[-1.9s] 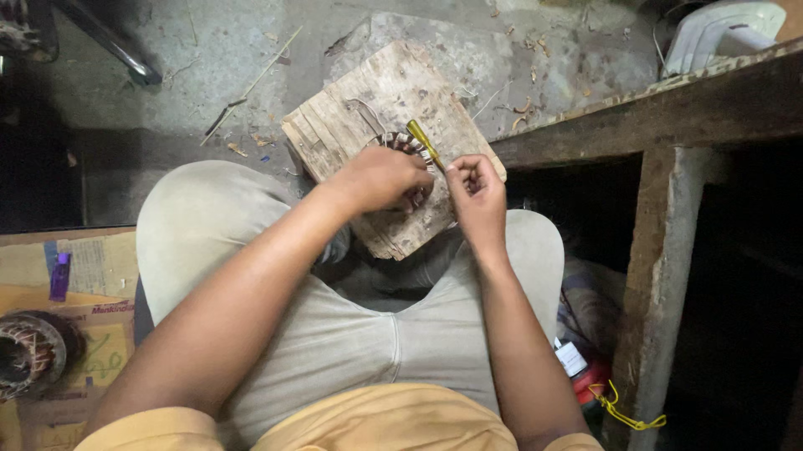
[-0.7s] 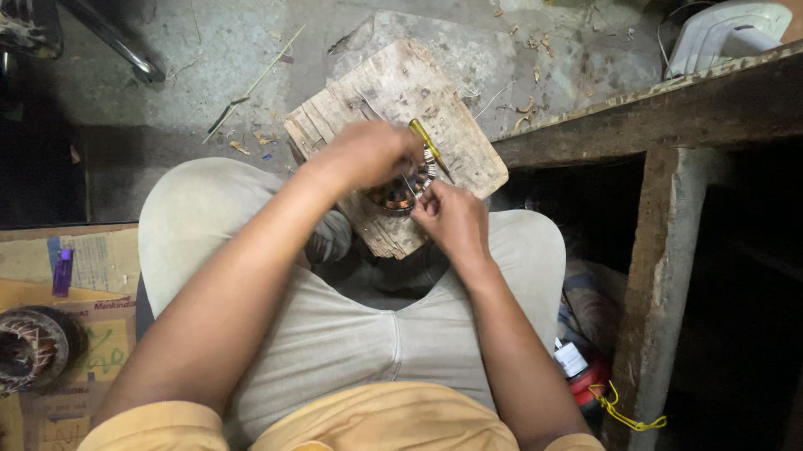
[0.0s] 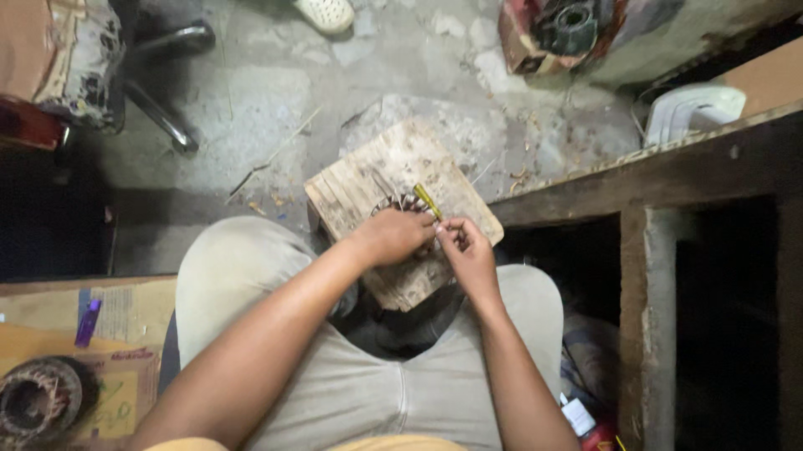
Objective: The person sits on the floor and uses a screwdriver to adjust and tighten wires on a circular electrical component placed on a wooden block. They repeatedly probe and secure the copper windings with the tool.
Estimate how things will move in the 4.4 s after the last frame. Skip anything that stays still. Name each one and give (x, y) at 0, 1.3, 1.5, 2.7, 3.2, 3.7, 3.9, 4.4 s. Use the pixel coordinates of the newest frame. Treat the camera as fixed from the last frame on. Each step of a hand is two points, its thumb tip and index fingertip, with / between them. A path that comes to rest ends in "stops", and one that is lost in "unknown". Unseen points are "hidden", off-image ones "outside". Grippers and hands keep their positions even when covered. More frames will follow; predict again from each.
thin white string: (435, 225) (409, 235) (407, 234) (415, 235) (414, 238) (417, 236) (417, 236) (424, 238)
left hand: (419, 240)/(428, 237) (398, 188)/(395, 156) (394, 218)/(388, 193) (403, 224)/(390, 201) (406, 224)/(390, 198) (409, 223)/(392, 196) (407, 221)/(392, 193) (408, 228)/(423, 221)
right hand: (438, 232)/(440, 228) (443, 229)/(438, 231) (438, 231)/(434, 233) (430, 238)/(424, 235) (448, 419)/(438, 414) outside outside (434, 242)/(435, 235)

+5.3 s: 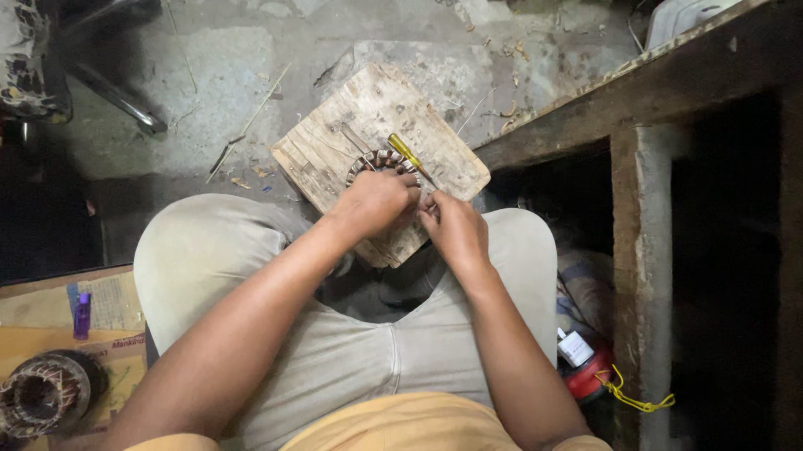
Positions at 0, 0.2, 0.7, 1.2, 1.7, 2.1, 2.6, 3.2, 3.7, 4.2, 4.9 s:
thin white string: (419, 205) (413, 200) (417, 205) (391, 189) (413, 194) (425, 180) (394, 184) (412, 191) (423, 183) (426, 184) (392, 184)
left hand: (403, 207)/(407, 201) (396, 188)/(397, 179) (410, 220)/(406, 210) (289, 51)/(298, 72) (387, 189)/(397, 189) (407, 205)/(409, 202) (309, 47)/(316, 93) (394, 193)/(403, 188) (418, 205)/(409, 203) (404, 209)/(408, 204) (279, 37)/(287, 47)
right hand: (421, 216)/(429, 208) (419, 214)/(426, 207) (419, 207)/(427, 203) (414, 216)/(422, 209) (417, 189)/(418, 191) (432, 179)/(430, 181) (420, 210)/(423, 204) (417, 192)/(422, 189) (429, 181)/(432, 179) (431, 182)/(431, 183) (418, 201)/(424, 194)

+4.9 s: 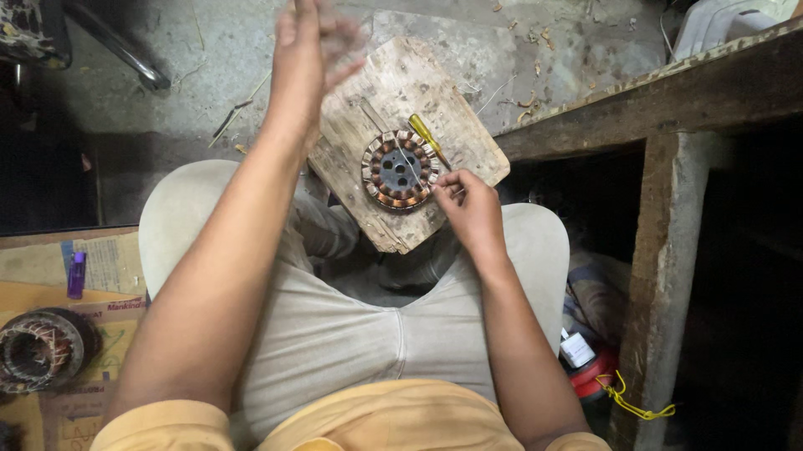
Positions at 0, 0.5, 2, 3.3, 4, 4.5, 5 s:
yellow-handled screwdriver: (430, 140) (430, 140) (474, 143) (426, 208) (457, 200) stops
left hand: outside/(315, 9) (403, 170)/(406, 163) (414, 193)/(410, 179) (413, 185)/(409, 181) (407, 186)/(409, 180) stops
right hand: (435, 189)/(442, 182) (429, 207)/(436, 204) (457, 169)/(460, 154) (413, 208)/(412, 196) (440, 197)/(434, 195) (433, 198)/(427, 196) (434, 193)/(426, 190)

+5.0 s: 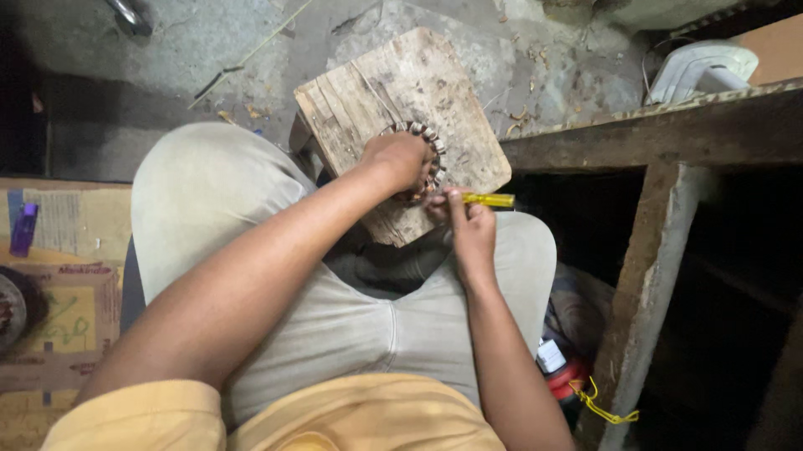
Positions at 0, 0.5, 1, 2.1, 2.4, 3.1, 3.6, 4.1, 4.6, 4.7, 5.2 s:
yellow-handled screwdriver: (469, 198) (458, 200) (464, 201) (462, 193) (453, 191) (436, 184) (472, 190) (477, 191) (461, 195) (458, 193) (450, 187)
right hand: (450, 190)/(441, 187) (441, 197)/(436, 193) (446, 196)/(441, 191) (447, 186)/(446, 184) (437, 187)/(440, 185) (433, 188)/(426, 182) (456, 185)/(447, 184) (458, 187)/(457, 175) (446, 188)/(449, 188) (443, 187)/(446, 186) (434, 185)/(434, 180)

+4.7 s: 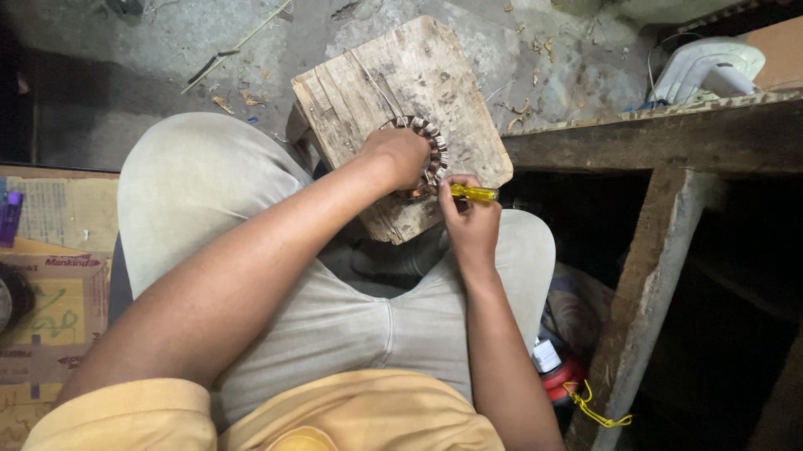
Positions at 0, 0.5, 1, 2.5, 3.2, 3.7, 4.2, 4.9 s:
yellow-handled screwdriver: (459, 190) (450, 184) (439, 218) (417, 235) (454, 170) (460, 165) stops
thin white string: hidden hidden hidden hidden hidden hidden (440, 187) (419, 166)
left hand: (408, 178)/(406, 167) (411, 175)/(405, 167) (416, 168)/(407, 163) (408, 172)/(408, 165) (432, 165)/(441, 167) (425, 165)/(435, 159) (426, 196)/(440, 178) (379, 10)/outside
right hand: (443, 183)/(447, 182) (434, 182)/(435, 176) (431, 219)/(421, 203) (411, 222)/(410, 203) (467, 191)/(451, 153) (442, 196)/(453, 181) (455, 178)/(449, 193) (442, 193)/(450, 187)

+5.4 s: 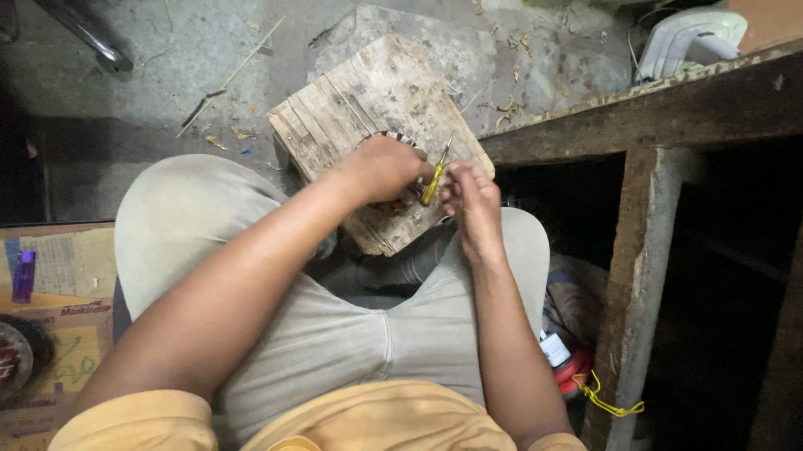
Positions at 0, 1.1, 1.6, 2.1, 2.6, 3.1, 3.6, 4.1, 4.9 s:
thin white string: hidden (410, 174) (447, 165) (448, 165) (445, 166) (407, 188) (465, 165) (407, 169) (444, 164)
left hand: (412, 188)/(424, 180) (409, 153)/(418, 139) (424, 182)/(422, 172) (423, 211)/(429, 173) (442, 161)/(417, 170) (424, 174)/(415, 159) (453, 166)/(429, 176) outside (414, 179)/(425, 176)
right hand: (453, 171)/(447, 170) (426, 181)/(429, 179) (448, 166)/(448, 164) (451, 166)/(449, 162) (449, 169)/(445, 165) (424, 204)/(428, 187) (471, 168)/(480, 158) (464, 166)/(464, 163) (448, 166)/(448, 167)

